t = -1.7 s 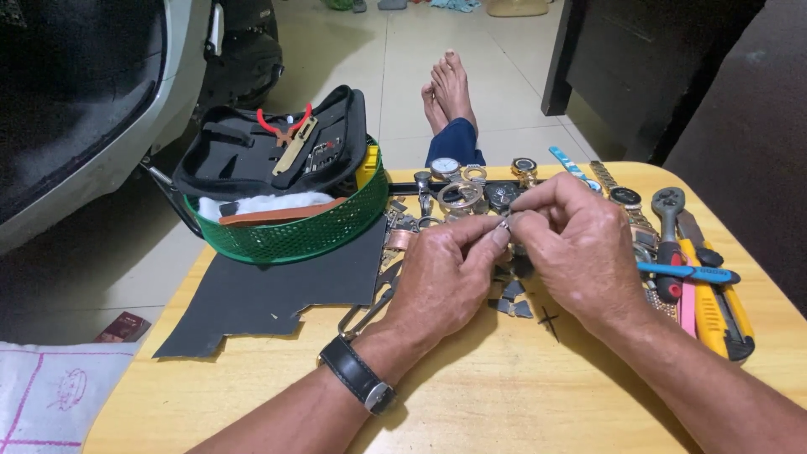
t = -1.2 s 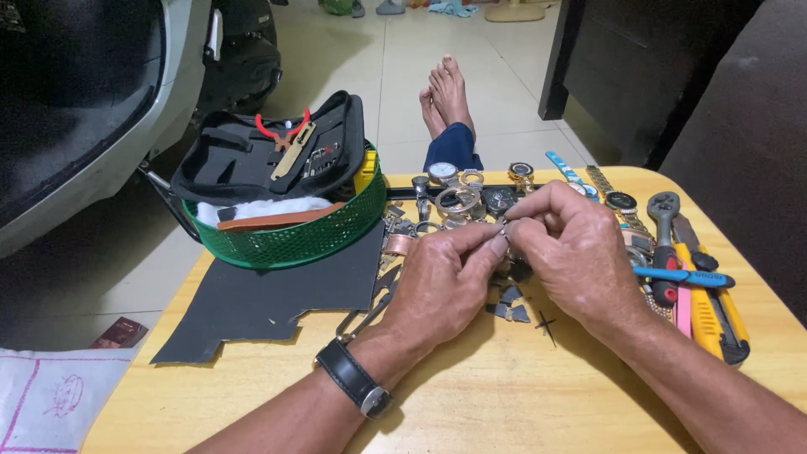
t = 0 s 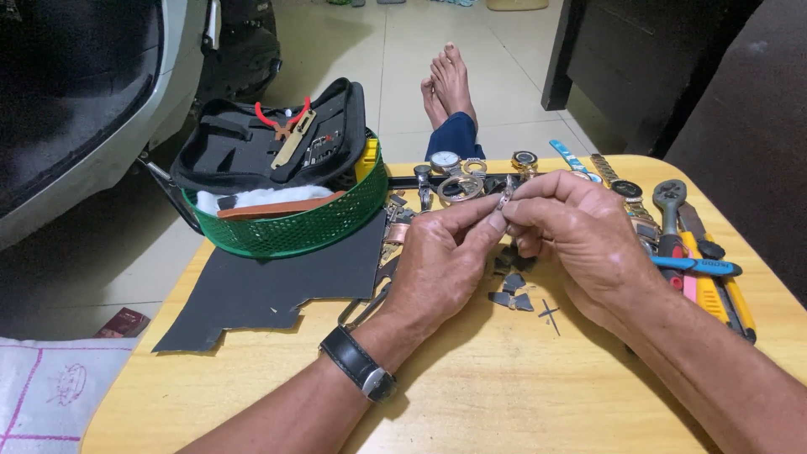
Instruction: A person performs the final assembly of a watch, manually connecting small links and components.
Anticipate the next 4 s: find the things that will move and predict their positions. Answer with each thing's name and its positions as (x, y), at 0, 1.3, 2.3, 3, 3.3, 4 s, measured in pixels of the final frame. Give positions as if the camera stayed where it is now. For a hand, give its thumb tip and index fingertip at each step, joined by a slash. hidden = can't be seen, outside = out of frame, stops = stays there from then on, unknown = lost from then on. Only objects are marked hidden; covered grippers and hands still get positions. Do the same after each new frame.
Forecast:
rose-gold metal watch band piece: (504, 199) (508, 204) (474, 184) (463, 182) (465, 184) (495, 201)
small gray sandpaper scrap: (513, 282) (513, 282) (513, 282) (514, 284) (512, 256) (522, 192)
left hand: (501, 224)/(515, 199) (502, 232)/(518, 202) (476, 205)/(485, 184) (464, 199)/(477, 181) (465, 202)/(474, 179) (497, 217)/(509, 202)
right hand: (514, 208)/(513, 199) (523, 206)/(516, 194) (532, 222)/(537, 241) (527, 280)/(529, 281) (525, 250)/(531, 259) (532, 204)/(521, 191)

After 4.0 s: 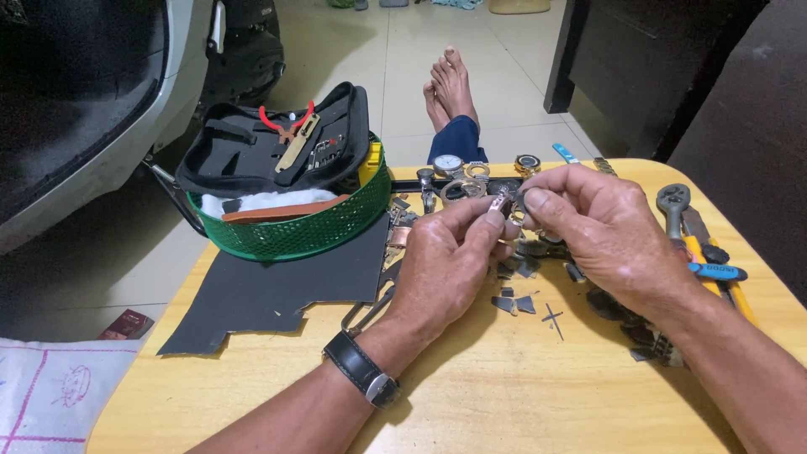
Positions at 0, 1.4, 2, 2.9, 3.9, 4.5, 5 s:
rose-gold metal watch band piece: (497, 204) (509, 219) (512, 222) (510, 222) (505, 201) (510, 201) (518, 204)
small gray sandpaper scrap: (523, 195) (514, 209) (512, 211) (509, 212) (519, 198) hidden hidden
left hand: (499, 220)/(511, 205) (506, 232)/(519, 229) (511, 231)/(525, 235) (510, 238)/(523, 238) (504, 223)/(518, 207) (503, 231)/(508, 200) (512, 232)/(525, 206)
right hand: (534, 207)/(523, 194) (523, 213)/(518, 211) (524, 213)/(517, 205) (523, 223)/(514, 219) (538, 205)/(531, 183) (524, 210)/(518, 216) (529, 207)/(523, 215)

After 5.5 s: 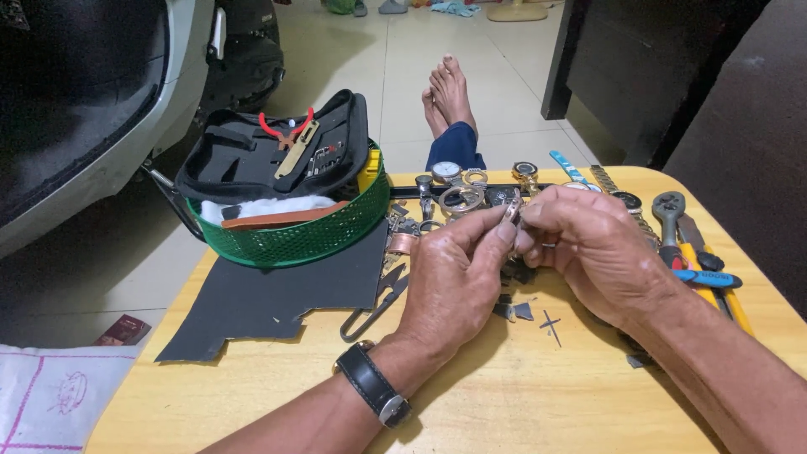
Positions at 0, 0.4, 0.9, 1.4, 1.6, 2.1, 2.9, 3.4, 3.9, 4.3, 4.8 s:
rose-gold metal watch band piece: (512, 211) (523, 208) (497, 199) (503, 219) (515, 216) (504, 211) (512, 228) (513, 220) (512, 222) (499, 211) (504, 214)
small gray sandpaper scrap: hidden hidden (531, 192) (527, 196) (526, 198) (529, 197) (519, 214) (521, 211) (518, 213) (527, 209) (512, 203)
left hand: (510, 234)/(526, 210) (511, 240)/(522, 212) (489, 212)/(500, 214) (502, 232)/(513, 218) (503, 235)/(516, 226) (501, 230)/(512, 222) (504, 243)/(514, 231) (502, 236)/(513, 230) (503, 237)/(513, 232) (497, 230)/(503, 224) (502, 231)/(508, 218)
right hand: (534, 209)/(529, 221) (526, 223)/(527, 234) (544, 190)/(541, 208) (517, 216)/(525, 229) (540, 201)/(545, 220) (539, 201)/(544, 209) (530, 222)/(530, 214) (536, 212)/(538, 206) (538, 217)/(531, 217) (549, 213)/(542, 211) (530, 216)/(520, 194)

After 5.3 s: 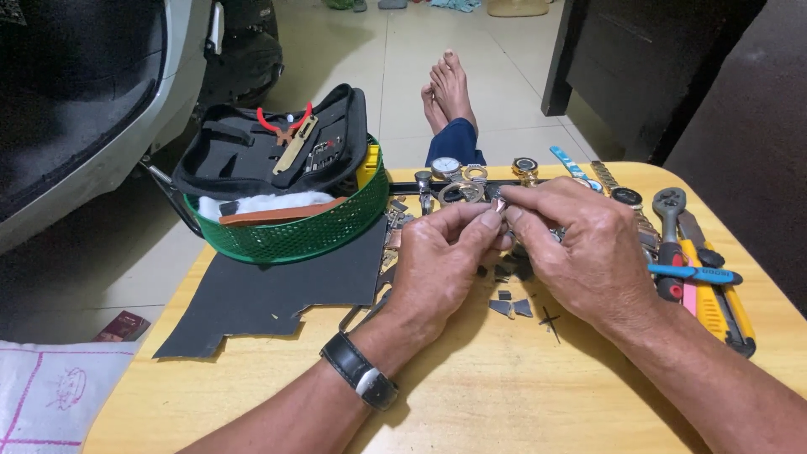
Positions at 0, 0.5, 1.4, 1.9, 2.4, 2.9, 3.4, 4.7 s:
rose-gold metal watch band piece: (498, 206) (498, 203) (496, 202) (491, 201) (498, 206) (512, 217) (514, 218) (503, 207)
small gray sandpaper scrap: (501, 195) (502, 193) (494, 189) (489, 190) (503, 197) (519, 207) (521, 209) (518, 195)
right hand: (519, 215)/(505, 193) (518, 209)/(509, 189) (525, 214)/(505, 185) (520, 217)/(501, 186) (521, 206)/(511, 191) (537, 205)/(534, 199) (539, 208)/(536, 203) (537, 198)/(529, 183)

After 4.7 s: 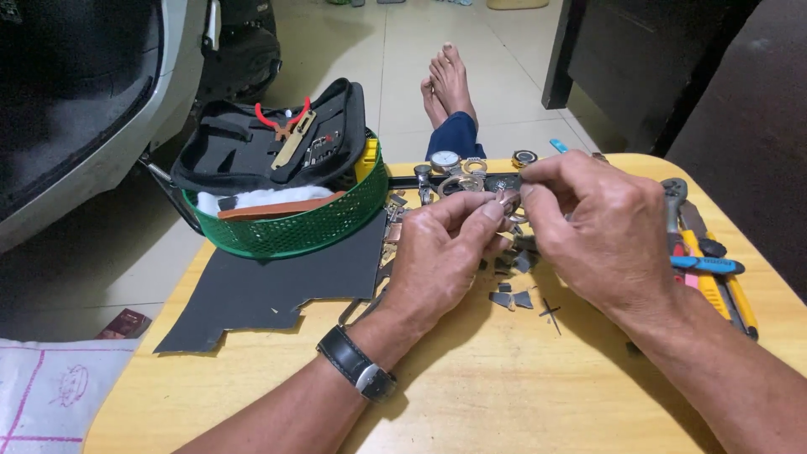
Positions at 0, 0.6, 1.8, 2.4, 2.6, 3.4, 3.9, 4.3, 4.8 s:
small gray sandpaper scrap: (518, 184) (518, 181) (518, 190) (515, 192) (516, 190) (537, 180) (517, 191) (509, 202) (516, 194)
right hand: (537, 187)/(529, 172) (540, 182)/(534, 177) (539, 191)/(528, 186) (537, 193)/(528, 193) (540, 191)/(527, 187) (552, 178)/(549, 171) (539, 192)/(529, 193) (530, 202)/(521, 204) (537, 193)/(527, 190)

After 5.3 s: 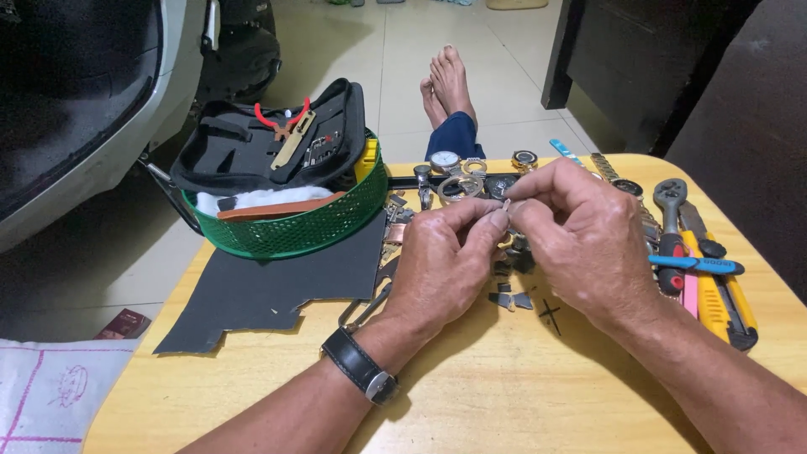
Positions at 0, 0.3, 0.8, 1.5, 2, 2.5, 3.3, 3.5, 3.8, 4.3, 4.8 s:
rose-gold metal watch band piece: (506, 206) (507, 206) (493, 194) (510, 213) (511, 210) (510, 212) (518, 216) (512, 212) stops
left hand: (503, 222)/(514, 217) (503, 219)/(514, 216) (472, 184)/(489, 210) (504, 223)/(517, 224) (500, 225)/(511, 217) (495, 227)/(506, 218) (504, 232)/(514, 220) (502, 225)/(512, 220) (499, 229)/(507, 227) (498, 233)/(505, 235) (500, 234)/(507, 236)
right hand: (524, 205)/(516, 200) (527, 201)/(517, 189) (539, 193)/(527, 174) (532, 201)/(532, 188) (531, 204)/(526, 192) (527, 208)/(516, 200) (540, 200)/(528, 192) (530, 210)/(518, 196) stops

